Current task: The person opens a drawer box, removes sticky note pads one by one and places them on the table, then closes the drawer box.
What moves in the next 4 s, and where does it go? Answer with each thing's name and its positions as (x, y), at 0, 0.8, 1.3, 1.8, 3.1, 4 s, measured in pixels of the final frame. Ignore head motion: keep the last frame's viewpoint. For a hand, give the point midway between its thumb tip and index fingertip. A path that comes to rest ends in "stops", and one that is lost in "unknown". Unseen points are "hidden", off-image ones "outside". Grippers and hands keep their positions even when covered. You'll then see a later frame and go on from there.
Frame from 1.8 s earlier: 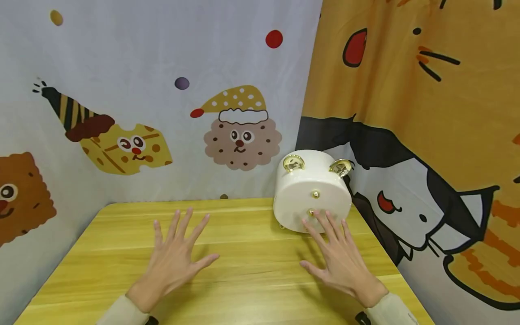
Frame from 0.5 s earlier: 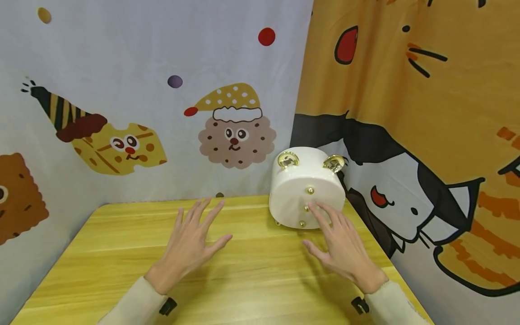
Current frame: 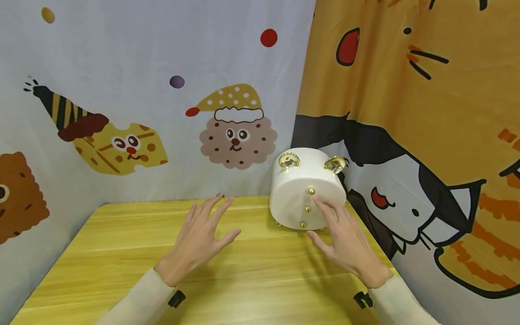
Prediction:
left hand: (236, 215) (247, 206) (260, 198) (268, 192) (288, 180) (295, 175)
right hand: (313, 218) (314, 208) (315, 204) (316, 201) (316, 196) (312, 193)

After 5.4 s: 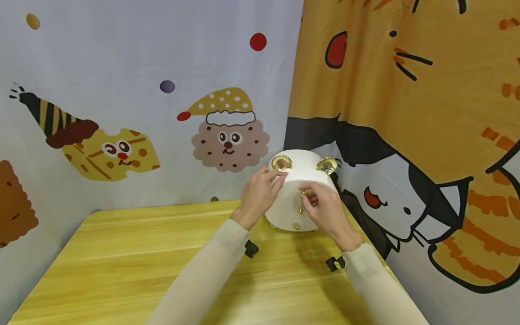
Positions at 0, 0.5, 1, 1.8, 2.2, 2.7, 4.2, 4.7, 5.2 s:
white drawer with gold knob: (302, 189) (303, 188) (303, 189) (303, 190) (304, 191) (303, 193) (304, 199) (304, 201) (304, 204)
right hand: (302, 194) (302, 194) (303, 194) (303, 196) (304, 197) (305, 200) (306, 208) (305, 211) (306, 215)

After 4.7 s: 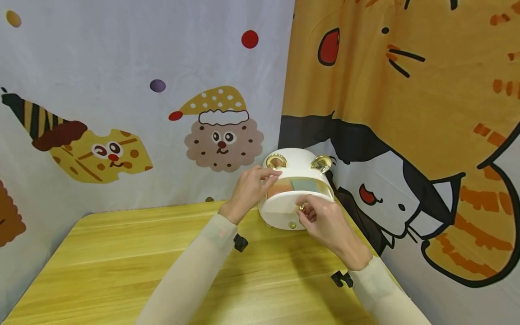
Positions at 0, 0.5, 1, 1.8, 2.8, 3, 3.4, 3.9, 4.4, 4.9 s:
white drawer with gold knob: (298, 200) (299, 203) (299, 206) (299, 212) (300, 217) stops
right hand: (300, 210) (300, 214) (301, 218) (302, 225) (304, 233) (304, 234) (304, 236) (304, 237) (305, 236) (309, 232)

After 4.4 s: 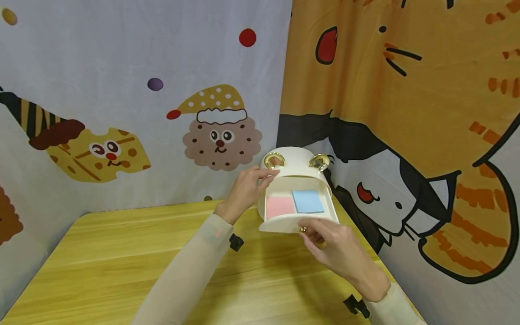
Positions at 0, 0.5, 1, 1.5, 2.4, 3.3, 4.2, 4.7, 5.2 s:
right hand: (302, 234) (307, 230) (314, 216) (316, 201) (311, 193) (302, 206) stops

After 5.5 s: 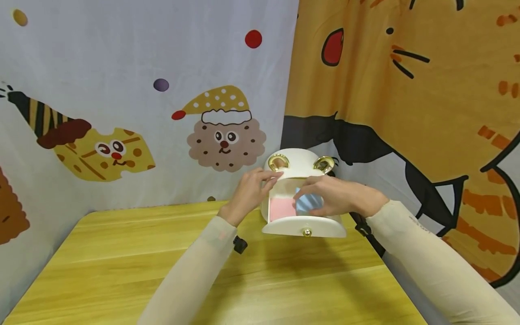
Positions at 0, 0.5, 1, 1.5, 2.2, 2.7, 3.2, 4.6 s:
blue sticky note pad: (309, 200) (309, 193) (309, 187) (306, 187) (292, 203) (280, 223) (271, 241) (257, 279)
right hand: (303, 209) (305, 199) (305, 196) (305, 196) (289, 216) (279, 235) (272, 252) (254, 289)

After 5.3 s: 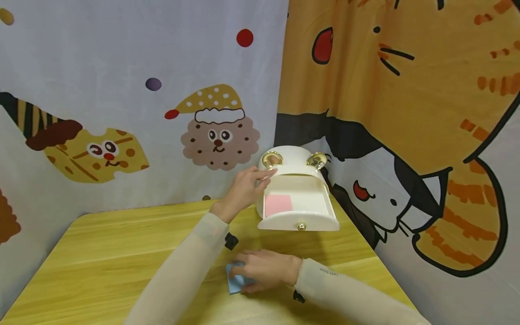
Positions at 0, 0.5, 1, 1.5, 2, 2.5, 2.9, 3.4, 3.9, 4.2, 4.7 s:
right hand: (236, 287) (236, 290) (239, 288) (248, 279) (260, 264) (272, 242) (279, 223) (284, 208) (286, 201) (284, 200) (280, 205)

